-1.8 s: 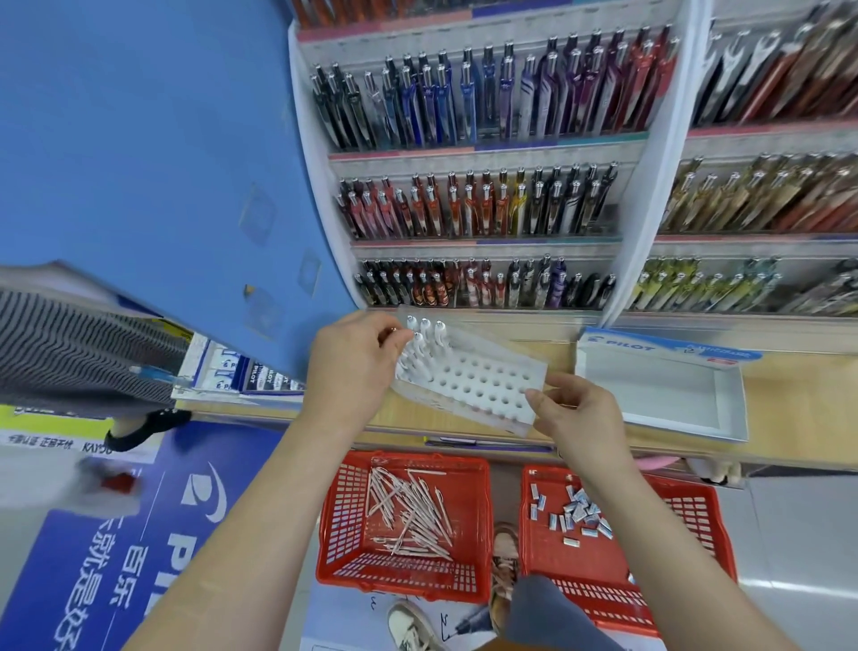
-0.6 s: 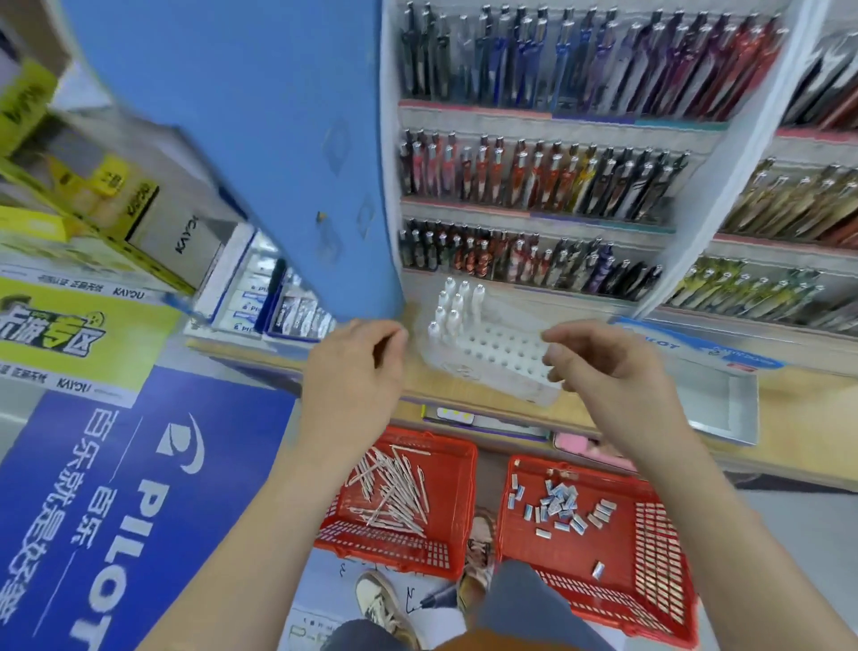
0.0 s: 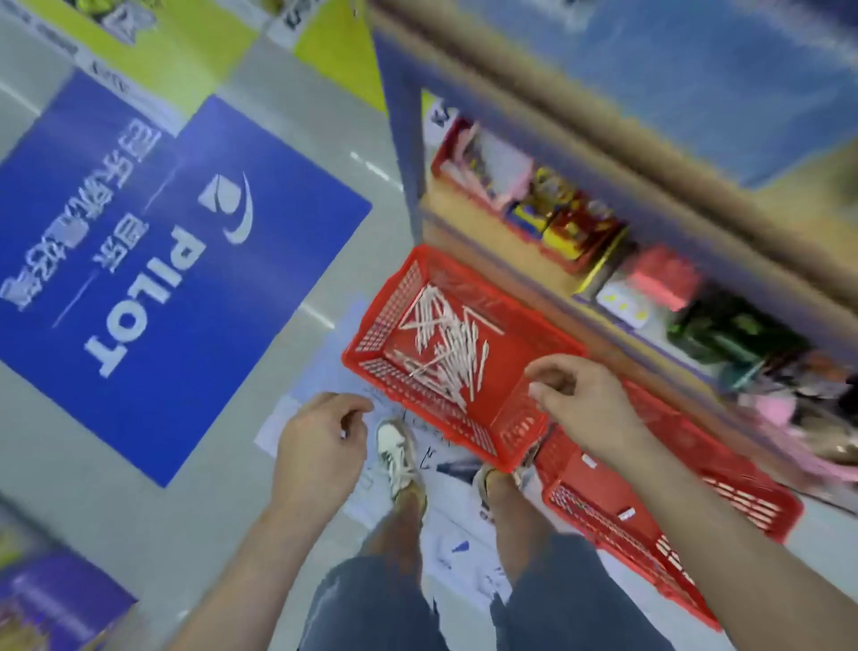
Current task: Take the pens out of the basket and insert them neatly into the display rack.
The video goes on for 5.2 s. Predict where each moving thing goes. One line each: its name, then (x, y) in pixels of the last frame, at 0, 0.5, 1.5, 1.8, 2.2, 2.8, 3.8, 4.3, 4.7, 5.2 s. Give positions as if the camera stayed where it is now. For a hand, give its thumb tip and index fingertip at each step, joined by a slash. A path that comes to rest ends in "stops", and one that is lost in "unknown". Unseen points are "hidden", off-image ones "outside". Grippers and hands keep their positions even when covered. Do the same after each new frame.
bunch of white pens: hidden hidden (475, 337) (436, 333) (475, 287) hidden outside outside outside hidden
white pen: hidden hidden (449, 358) (435, 361) (439, 344) hidden hidden outside outside hidden
left hand: (352, 419)/(369, 408) (431, 358)/(429, 355) (433, 332)/(435, 329) (419, 326)/(417, 311) (407, 281)/(413, 269) unknown
right hand: (531, 394)/(523, 383) (472, 371)/(480, 364) (468, 342)/(461, 349) (427, 333)/(416, 337) (464, 316)/(447, 325) unknown

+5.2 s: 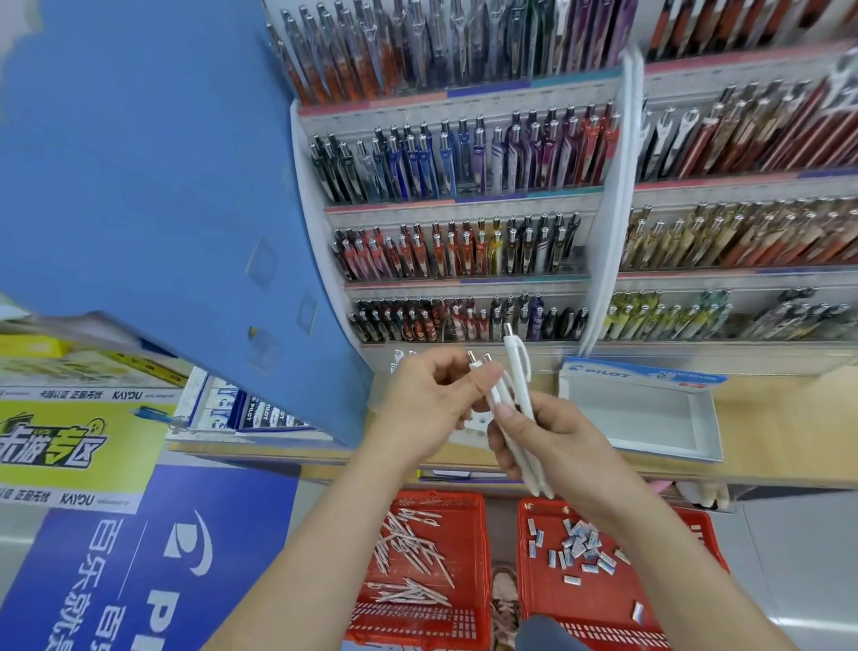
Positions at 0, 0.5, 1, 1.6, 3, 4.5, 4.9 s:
bunch of white pens: (523, 409) (522, 387) (537, 410) (535, 412) (540, 417) (473, 414) (421, 380)
white pen: (493, 403) (462, 386) (396, 396) (394, 404) hidden hidden hidden
left hand: (496, 365)/(482, 388) (423, 357)/(428, 352) (380, 382)/(373, 369) (394, 394)/(394, 390) (427, 346)/(425, 354) (454, 391)/(458, 383) (397, 358)/(401, 354)
right hand: (496, 404)/(481, 419) (499, 392)/(501, 415) (488, 427)/(523, 430) (544, 411)/(519, 426) (536, 415)/(521, 403) (486, 437)/(478, 426) (506, 429)/(523, 415)

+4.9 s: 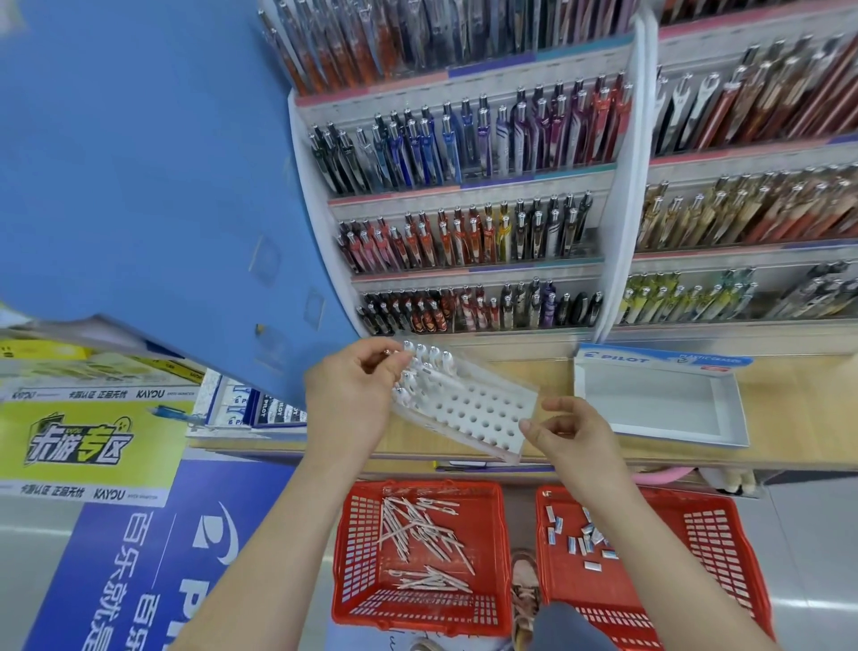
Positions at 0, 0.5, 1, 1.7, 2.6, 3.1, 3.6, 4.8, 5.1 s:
clear plastic pen rack: (466, 403) (473, 402) (474, 395) (476, 377) stops
bunch of white pens: hidden hidden hidden hidden hidden hidden (447, 517) (288, 582) (227, 570)
white pen: hidden hidden hidden hidden hidden hidden hidden (249, 594) outside
left hand: (407, 350)/(410, 347) (436, 350)/(434, 348) (444, 352)/(438, 352) (403, 388)/(409, 392) (349, 598)/(355, 588) (403, 531)/(387, 519) (401, 538)/(401, 541) (245, 609)/(268, 598) outside
right hand: (520, 419)/(537, 405) (516, 417)/(529, 397) (524, 402)/(531, 389) (513, 387)/(505, 380) (413, 552)/(404, 543) (440, 519)/(436, 499) (445, 520)/(455, 519) (275, 604)/(281, 623) (188, 617)/(217, 612)

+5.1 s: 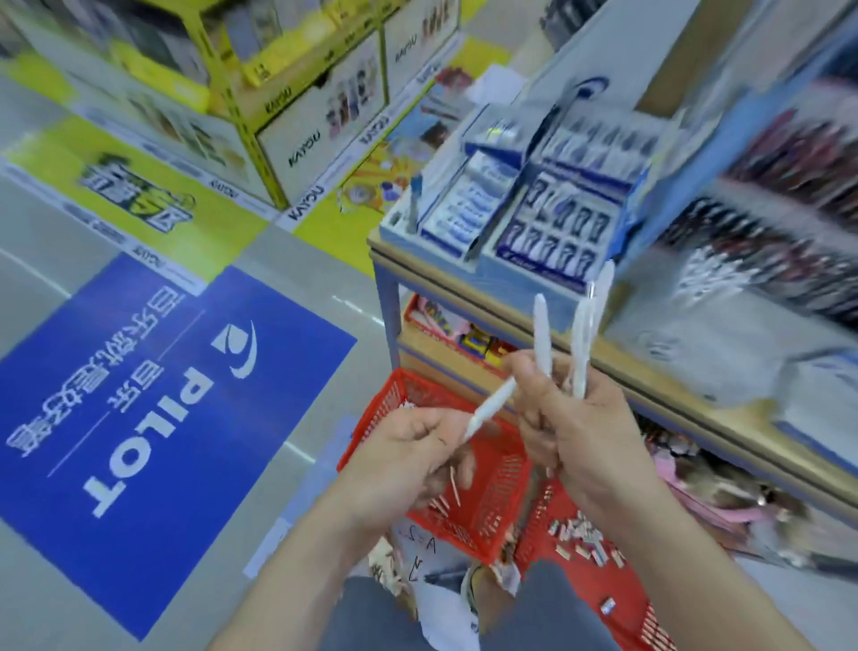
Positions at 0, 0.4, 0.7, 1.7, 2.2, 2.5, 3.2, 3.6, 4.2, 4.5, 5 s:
clear plastic pen rack: (697, 329) (697, 329) (697, 329) (709, 334) (737, 329) (810, 319) stops
bunch of white pens: (576, 342) outside outside (839, 367) (843, 366) outside outside outside outside outside outside
white pen: (483, 413) (690, 354) (818, 328) (743, 287) (716, 289) hidden hidden hidden hidden hidden hidden
white pen: hidden hidden hidden hidden hidden hidden outside (798, 275) (759, 294) (745, 297) hidden
left hand: (465, 410)/(496, 430) (645, 351)/(631, 340) (754, 284)/(785, 264) (756, 260)/(734, 269) (723, 280)/(712, 285) (828, 298)/(818, 312) (837, 265)/(846, 252) (799, 237)/(793, 243) (786, 268)/(767, 267) (773, 278)/(750, 268) (849, 341)/outside
right hand: (518, 363)/(510, 379) (780, 362)/(785, 368) outside (783, 364)/(788, 379) (800, 360)/(796, 371) outside outside outside/(855, 341) outside/(848, 336) outside/(842, 343) outside

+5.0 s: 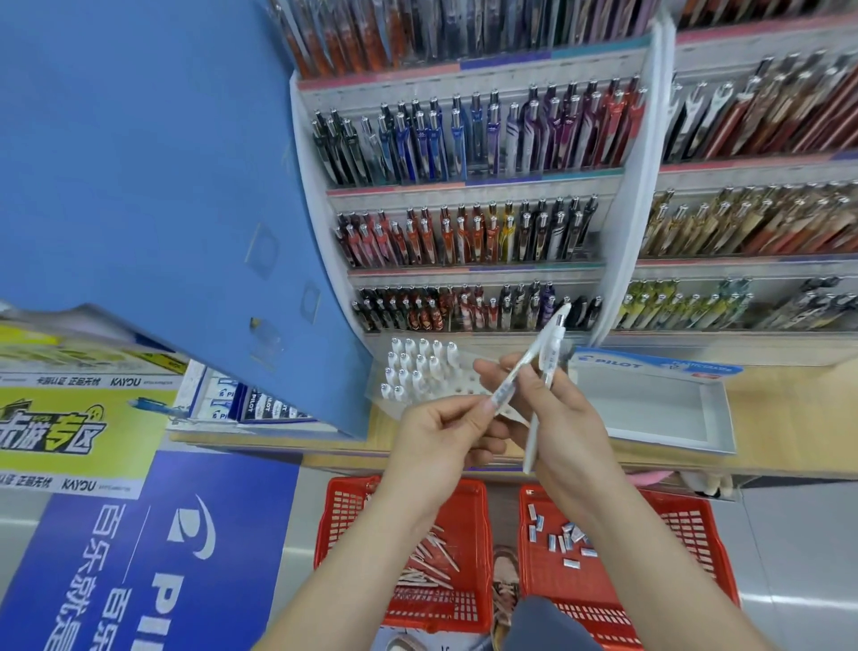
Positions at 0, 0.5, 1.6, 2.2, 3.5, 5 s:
clear plastic pen rack: (445, 383) (445, 383) (445, 383) (445, 383) (468, 394) hidden
bunch of white pens: (542, 392) (611, 368) (555, 414) (515, 397) (477, 362) hidden
white pen: (523, 365) (484, 384) (470, 364) hidden hidden hidden
left hand: (489, 405)/(504, 401) (425, 389)/(438, 376) (479, 335)/(464, 339) (497, 367)/(499, 360) (484, 336)/(474, 335) (284, 645)/(293, 642)
right hand: (521, 364)/(500, 366) (555, 364)/(552, 372) (549, 402)/(540, 396) (529, 401)/(510, 404) (508, 411)/(522, 396) (338, 584)/(330, 584)

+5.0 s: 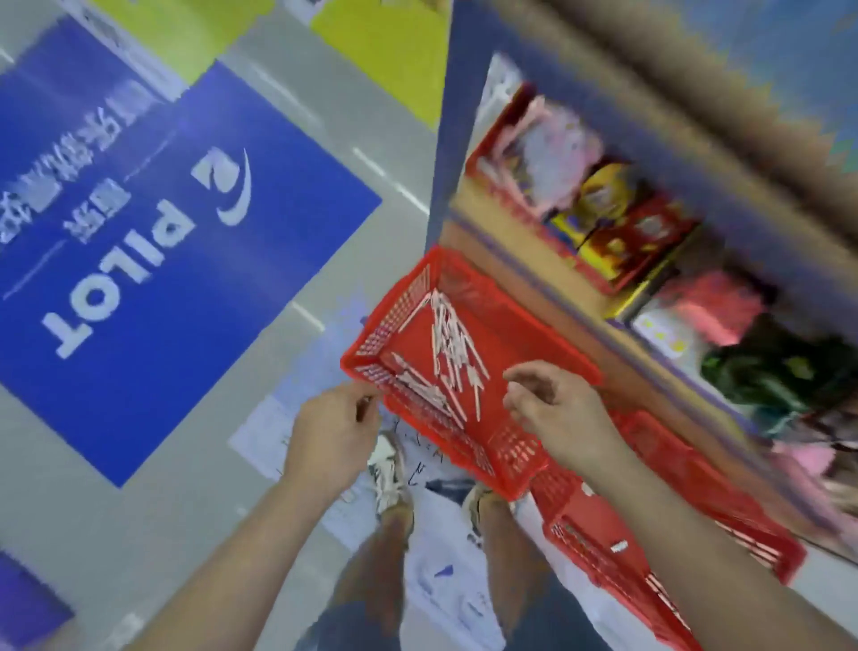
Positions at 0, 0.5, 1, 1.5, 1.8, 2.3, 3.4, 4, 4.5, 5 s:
bunch of white pens: hidden hidden (484, 384) (471, 376) (513, 362) hidden outside outside outside hidden
white pen: hidden hidden (432, 322) (426, 329) (425, 306) hidden hidden hidden outside hidden
left hand: (369, 400)/(379, 403) (436, 343)/(423, 339) (432, 332)/(426, 328) (444, 336)/(444, 330) (457, 324)/(454, 311) unknown
right hand: (506, 390)/(493, 381) (472, 369)/(478, 360) (478, 369)/(480, 369) (451, 367)/(448, 372) (468, 362)/(470, 368) unknown

